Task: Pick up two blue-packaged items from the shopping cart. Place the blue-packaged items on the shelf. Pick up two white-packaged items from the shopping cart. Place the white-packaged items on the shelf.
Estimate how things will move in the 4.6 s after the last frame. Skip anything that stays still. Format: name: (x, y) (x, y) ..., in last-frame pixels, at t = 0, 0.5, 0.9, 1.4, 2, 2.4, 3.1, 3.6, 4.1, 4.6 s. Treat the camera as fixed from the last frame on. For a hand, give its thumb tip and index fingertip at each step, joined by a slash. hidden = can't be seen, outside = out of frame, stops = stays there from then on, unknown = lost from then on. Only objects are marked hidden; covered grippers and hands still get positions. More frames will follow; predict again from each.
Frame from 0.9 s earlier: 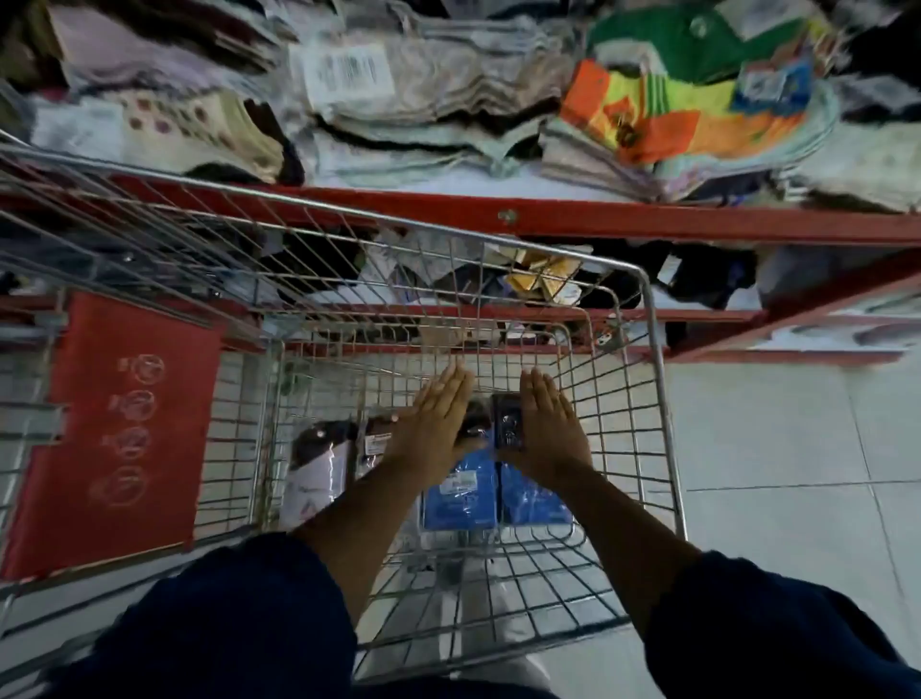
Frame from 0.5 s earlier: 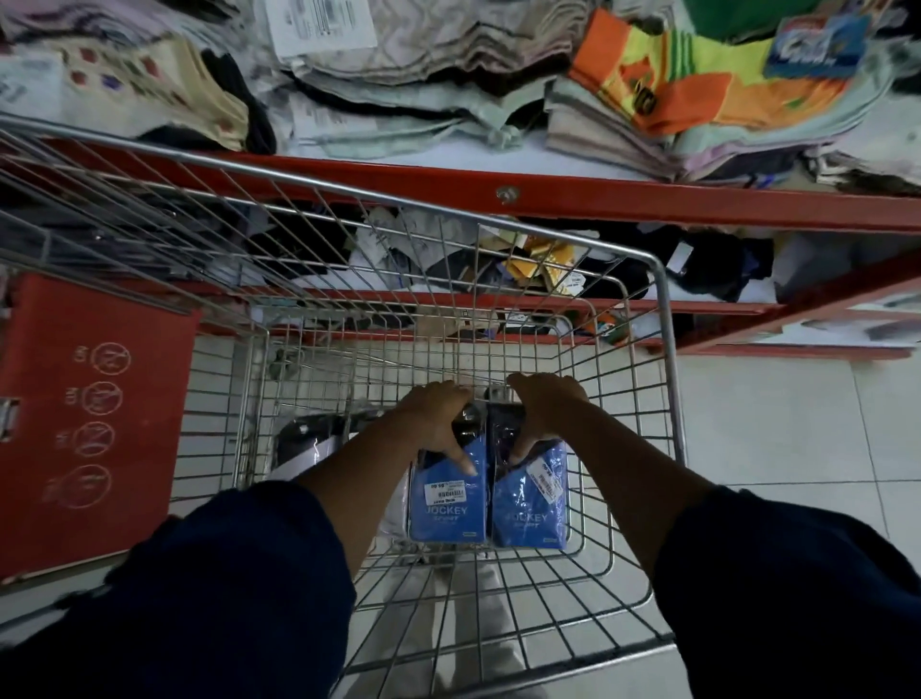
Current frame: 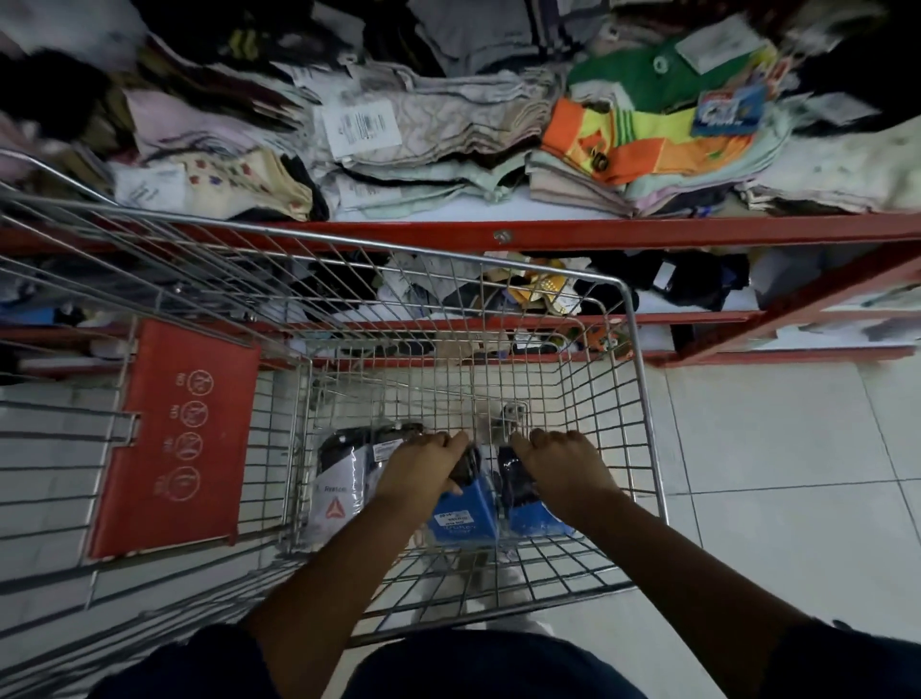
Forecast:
blue Jockey sock pack with horizontal sticker: (460, 497) (447, 380) outside hidden outside stops
blue Jockey sock pack with slanted sticker: (531, 493) (548, 374) outside hidden hidden hidden hidden hidden hidden hidden
white Reebok sock pack: (340, 487) (340, 487) (340, 487) (340, 487) (340, 487) (340, 487) (340, 487) (345, 492) (338, 504) (358, 472)
white Reebok sock pack with sticker: (391, 473) (391, 473) (391, 473) (391, 473) (391, 473) (391, 473) (391, 473) (401, 481) (399, 499) (451, 467)
left hand: (455, 483)/(463, 433) (420, 400)/(434, 324) outside unknown
right hand: (536, 479)/(518, 433) (603, 389)/(563, 323) outside unknown

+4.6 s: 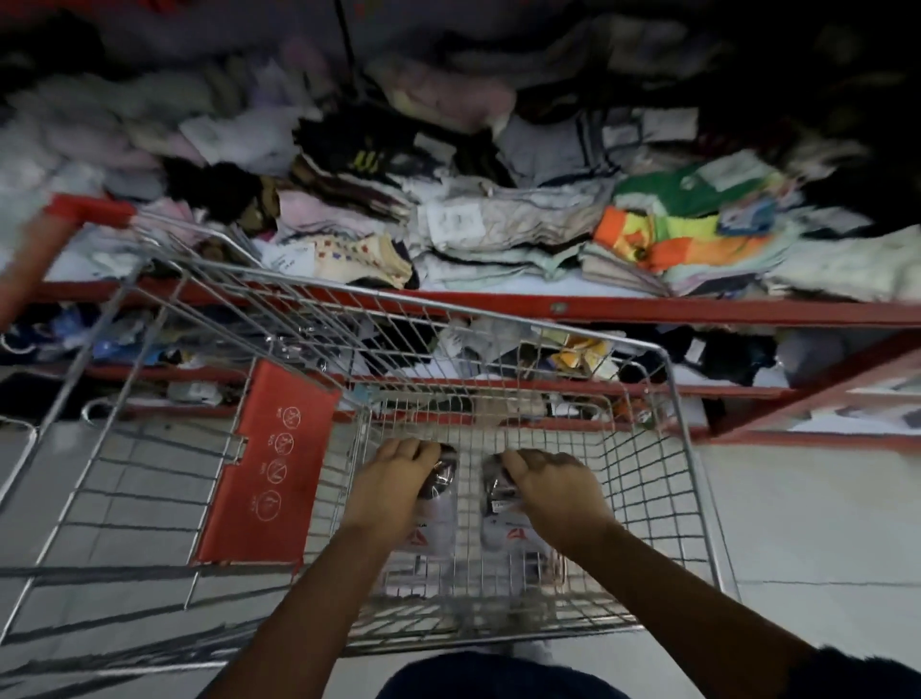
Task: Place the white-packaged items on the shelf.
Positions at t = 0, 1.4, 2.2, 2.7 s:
white Reebok sock pack: (427, 503) outside outside outside
white Reebok sock pack with sticker: (511, 504) outside outside outside
left hand: (416, 506)/(437, 441) outside outside outside
right hand: (529, 521)/(516, 471) outside outside outside

